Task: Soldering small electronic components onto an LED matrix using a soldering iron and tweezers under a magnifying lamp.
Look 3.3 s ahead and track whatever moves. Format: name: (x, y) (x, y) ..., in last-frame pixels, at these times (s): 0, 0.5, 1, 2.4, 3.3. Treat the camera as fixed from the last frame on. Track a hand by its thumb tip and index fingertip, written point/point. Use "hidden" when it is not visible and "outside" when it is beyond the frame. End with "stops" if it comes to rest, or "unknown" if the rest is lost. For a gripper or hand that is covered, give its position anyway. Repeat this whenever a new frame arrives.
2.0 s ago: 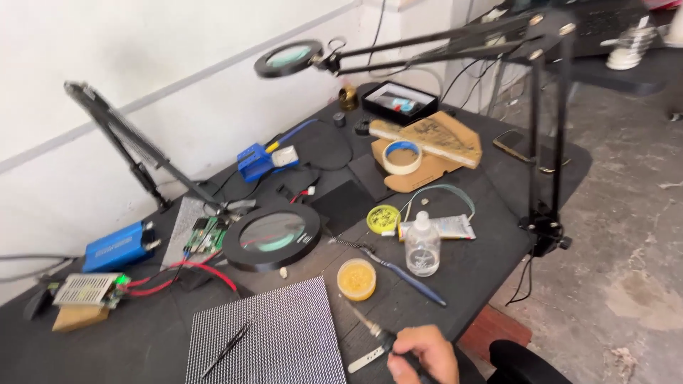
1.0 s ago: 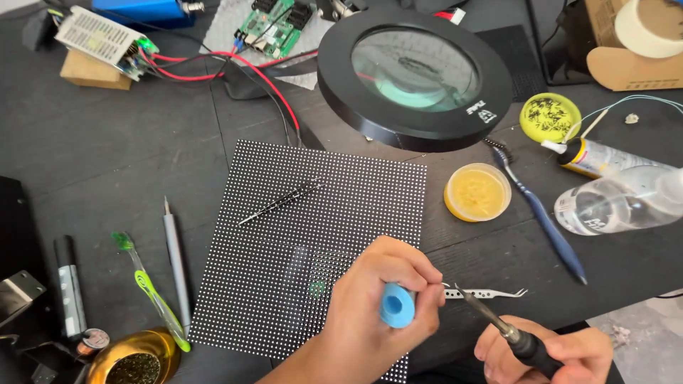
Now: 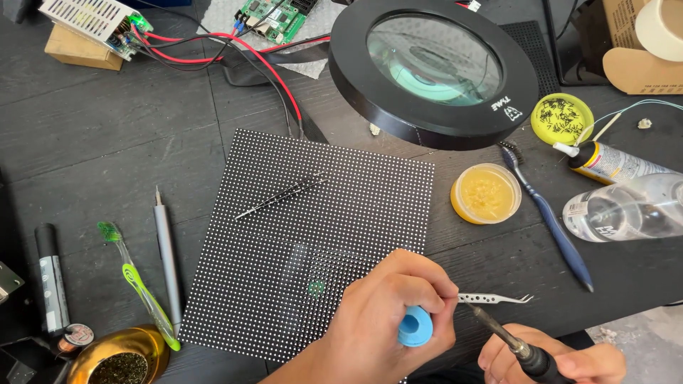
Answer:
black-handled soldering iron: (536, 361) (533, 360) (533, 360) (534, 360) (587, 371)
blue solder wire spool: (414, 326) (415, 327) (414, 328) (414, 327) (366, 219)
left hand: (456, 299)/(434, 306) (456, 300)/(433, 308) (453, 300)/(431, 308) (454, 301)/(431, 311) (384, 236)/(383, 201)
right hand: (566, 383)/(566, 367) (554, 382)/(566, 369) (554, 359)/outside (552, 368)/outside outside

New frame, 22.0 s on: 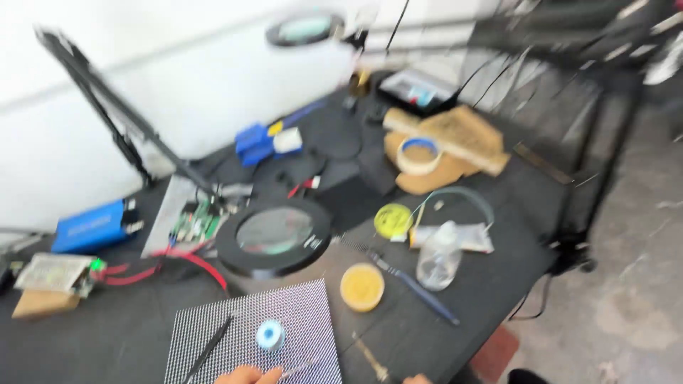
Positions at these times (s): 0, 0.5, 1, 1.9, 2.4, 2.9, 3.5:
blue solder wire spool: (270, 336) (270, 336) (270, 336) (275, 339) (363, 365) (370, 364) outside

